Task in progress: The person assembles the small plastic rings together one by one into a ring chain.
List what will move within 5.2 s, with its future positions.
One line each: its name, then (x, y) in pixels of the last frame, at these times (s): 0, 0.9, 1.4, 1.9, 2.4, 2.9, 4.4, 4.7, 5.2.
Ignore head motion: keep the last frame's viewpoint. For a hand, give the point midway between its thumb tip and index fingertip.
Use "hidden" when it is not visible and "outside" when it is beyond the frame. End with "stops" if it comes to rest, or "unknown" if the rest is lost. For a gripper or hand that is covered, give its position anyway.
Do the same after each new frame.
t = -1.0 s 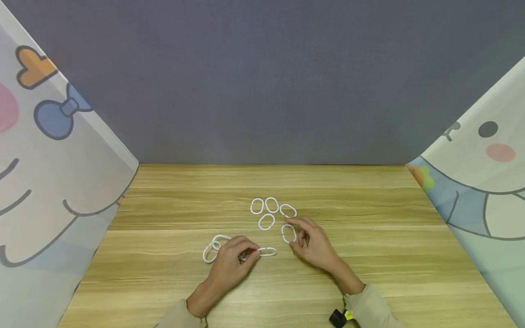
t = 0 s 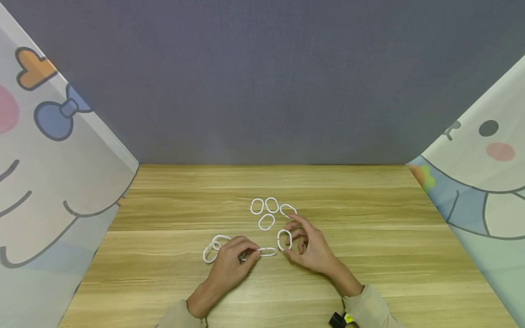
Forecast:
white plastic ring: (285, 241) (274, 248) (274, 249) (279, 241) (279, 245) (282, 243) (272, 250) stops
right hand: (286, 238) (275, 248) (273, 250) (276, 247) (278, 246) (282, 240) (276, 253) (276, 253) (288, 232)

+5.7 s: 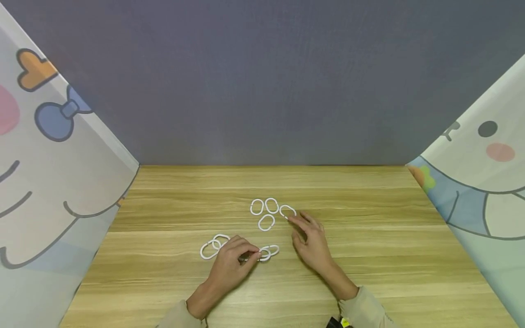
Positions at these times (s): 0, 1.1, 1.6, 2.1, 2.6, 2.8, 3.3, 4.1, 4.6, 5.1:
white plastic ring: (288, 212) (292, 230) (294, 231) (291, 235) (293, 237) (295, 236) (288, 240) (277, 250) (278, 249) (281, 243)
right hand: (291, 230) (294, 233) (288, 232) (286, 236) (290, 232) (293, 231) (290, 233) (278, 246) (279, 245) (283, 239)

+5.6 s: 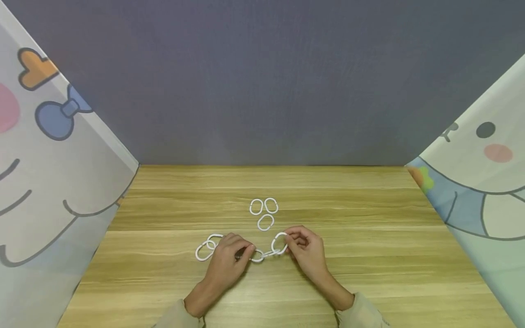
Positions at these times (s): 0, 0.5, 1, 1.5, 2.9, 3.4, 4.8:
white plastic ring: (280, 243) (281, 248) (277, 252) (274, 252) stops
white plastic ring: (266, 222) (266, 222) (266, 222) (266, 222) (266, 222) (266, 223) (282, 227)
left hand: (253, 254) (248, 256) (252, 255) (263, 261) stops
right hand: (285, 240) (288, 252) (285, 257) (283, 260) (280, 236) (273, 231) (279, 230)

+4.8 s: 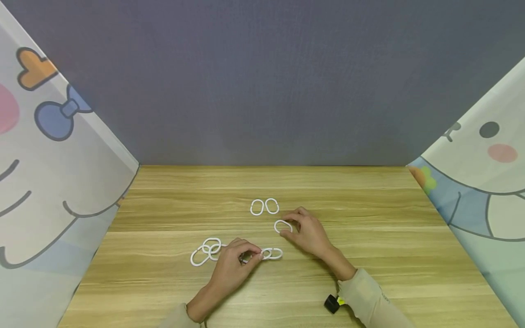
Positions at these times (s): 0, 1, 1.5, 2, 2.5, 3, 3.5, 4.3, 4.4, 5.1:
white plastic ring: (265, 253) (265, 253) (265, 253) (265, 254) (265, 254) (265, 254) (265, 252) (256, 249) (255, 252) hidden
white plastic ring: (283, 228) (288, 229) (290, 233) (286, 239) (280, 246) (281, 244) (288, 241) (283, 242) (282, 242) (274, 243)
left hand: (261, 262) (261, 261) (261, 261) (261, 261) (261, 261) (261, 261) (261, 260) (251, 253) (250, 252) (265, 250)
right hand: (280, 230) (287, 225) (289, 230) (286, 236) (279, 243) (279, 240) (290, 238) (291, 245) (289, 246) (282, 250)

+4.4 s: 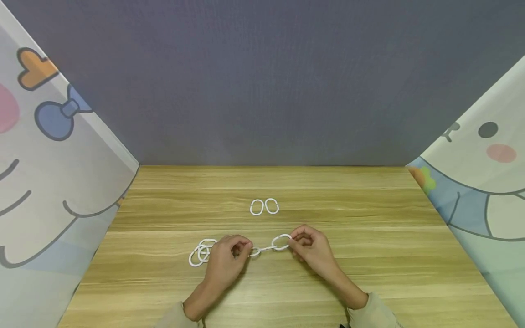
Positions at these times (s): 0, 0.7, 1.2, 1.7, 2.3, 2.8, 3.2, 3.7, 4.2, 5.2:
white plastic ring: (281, 242) (274, 243) stops
white plastic ring: (272, 206) (272, 206) (272, 206) (272, 206) (272, 206) (272, 206) (272, 208) (276, 209) (278, 211) (280, 216)
left hand: (250, 252) (265, 250) stops
right hand: (289, 246) (282, 250) (281, 241) (280, 218) (270, 206) (271, 205) (270, 208) (271, 209) (273, 213) (277, 219)

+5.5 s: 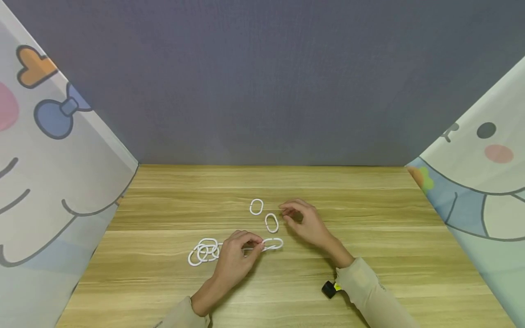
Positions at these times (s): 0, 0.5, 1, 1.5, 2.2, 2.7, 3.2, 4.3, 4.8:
white plastic ring: (272, 223) (272, 223) (263, 228) (271, 232) (278, 221) (285, 223) (280, 232) (284, 232) (282, 236)
right hand: (281, 217) (273, 223) (259, 229) (268, 231) (279, 219) (286, 222) (284, 231) (287, 237) (287, 238)

